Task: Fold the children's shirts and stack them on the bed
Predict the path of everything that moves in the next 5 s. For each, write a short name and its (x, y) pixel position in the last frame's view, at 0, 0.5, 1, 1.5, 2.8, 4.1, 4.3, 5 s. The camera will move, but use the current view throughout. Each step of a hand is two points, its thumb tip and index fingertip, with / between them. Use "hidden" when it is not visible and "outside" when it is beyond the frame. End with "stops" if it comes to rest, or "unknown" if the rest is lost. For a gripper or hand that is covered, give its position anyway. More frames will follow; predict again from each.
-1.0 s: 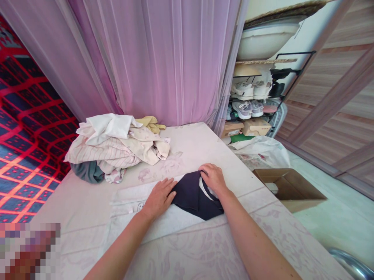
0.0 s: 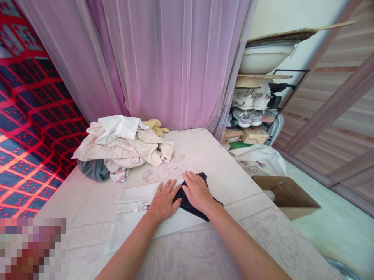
left hand: (180, 199)/(181, 185) (170, 197)/(171, 185) (117, 204)/(121, 196) (119, 203)/(123, 200) (119, 206)/(123, 205) (146, 206)/(149, 193) stops

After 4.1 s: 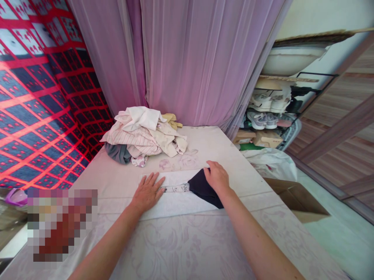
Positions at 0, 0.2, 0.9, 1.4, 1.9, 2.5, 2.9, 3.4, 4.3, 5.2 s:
left hand: (163, 189)/(165, 179) (163, 189)/(165, 179) (164, 189)/(166, 179) (164, 189)/(163, 177) (164, 189)/(162, 176) (176, 183)/(175, 173) unknown
right hand: (205, 169)/(206, 163) (190, 180)/(192, 171) (182, 189)/(182, 178) (180, 187)/(181, 177) (171, 180)/(174, 171) (197, 177)/(196, 169) (193, 177)/(193, 168) (188, 184)/(187, 174) (188, 185)/(187, 175) (169, 199)/(166, 199)

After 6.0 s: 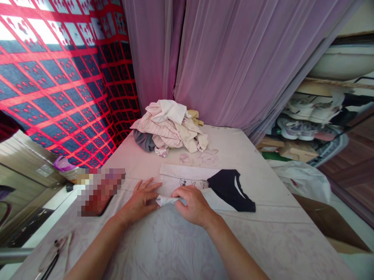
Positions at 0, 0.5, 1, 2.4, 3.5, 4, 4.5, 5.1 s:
left hand: (158, 206)/(163, 200) (161, 201)/(158, 202) (156, 194)/(163, 188) (181, 193)/(183, 181) (181, 193)/(183, 180) (181, 193)/(183, 180) (181, 194)/(183, 181) (161, 177)/(158, 174)
right hand: (179, 201)/(172, 201) (173, 184)/(171, 183) (169, 179)/(170, 176) (230, 187)/(233, 185) (229, 176)/(233, 179) (231, 177)/(234, 180) (205, 186)/(203, 173) unknown

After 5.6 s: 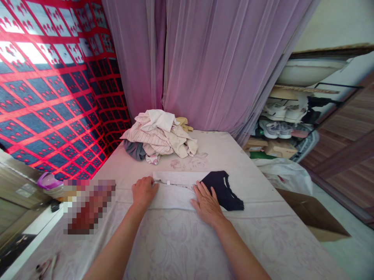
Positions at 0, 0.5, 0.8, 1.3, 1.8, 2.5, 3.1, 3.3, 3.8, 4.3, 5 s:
white and navy child's shirt: (192, 191) (192, 190) (192, 190) (198, 191) (203, 190) (203, 189) (202, 191) (201, 191) (202, 191) (201, 189) (188, 191)
left hand: (157, 184)/(153, 185) (158, 179)/(151, 179) (158, 181)/(153, 184) (177, 177)/(175, 176) (196, 181)/(193, 180) (179, 209)/(176, 203) (176, 207)/(181, 200) (177, 206)/(183, 201) (177, 203)/(182, 199) (175, 182)/(182, 181) (162, 178)/(165, 178)
right hand: (192, 200)/(193, 187) (198, 199)/(196, 189) (201, 198)/(198, 188) (213, 194)/(210, 182) (214, 193)/(211, 181) (194, 207)/(191, 202) (193, 179)/(196, 180) (197, 178)/(196, 179) (195, 183)/(191, 181) (178, 204)/(179, 199) (178, 207)/(170, 200)

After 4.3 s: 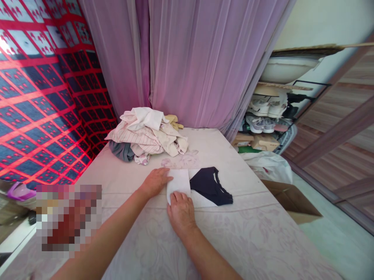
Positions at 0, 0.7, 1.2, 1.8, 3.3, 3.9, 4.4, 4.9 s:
white and navy child's shirt: (192, 187) (178, 190) (191, 189) (193, 191) (195, 190) (186, 186) (172, 183) (172, 187)
left hand: (165, 181)/(173, 180) (151, 179)/(154, 178) (193, 168)/(188, 168) (196, 172)/(191, 170) (191, 193)/(188, 181) (195, 192)/(195, 176) (163, 180)/(162, 174) (156, 185)/(153, 178)
right hand: (169, 205)/(170, 199) (167, 208)/(159, 201) (212, 194)/(208, 194) (209, 197)/(213, 199) (208, 186)/(209, 182) (206, 171)/(202, 175) (195, 184)/(199, 177) (186, 190)/(193, 178)

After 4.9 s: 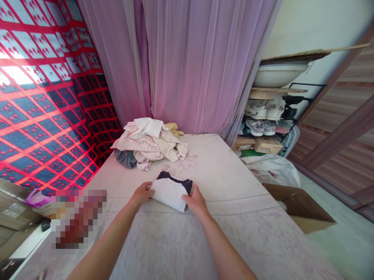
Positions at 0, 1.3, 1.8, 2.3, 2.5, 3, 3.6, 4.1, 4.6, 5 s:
white and navy child's shirt: (171, 191) (179, 194) (180, 195) (180, 195) (180, 194) (181, 202) stops
left hand: (156, 189)/(154, 183) (160, 194)/(160, 184) (161, 202)/(159, 202) (164, 190)/(160, 190) (162, 189)/(161, 189) (164, 200)/(162, 203) (159, 195)/(157, 201) (164, 190)/(162, 199) (165, 193)/(160, 199) (167, 188)/(164, 193)
right hand: (185, 194)/(192, 183) (199, 189)/(195, 182) (203, 196)/(199, 197) (197, 189)/(196, 187) (198, 189)/(196, 188) (200, 203)/(197, 200) (198, 192)/(199, 199) (197, 190)/(198, 196) (194, 194)/(198, 202) (198, 191)/(197, 192)

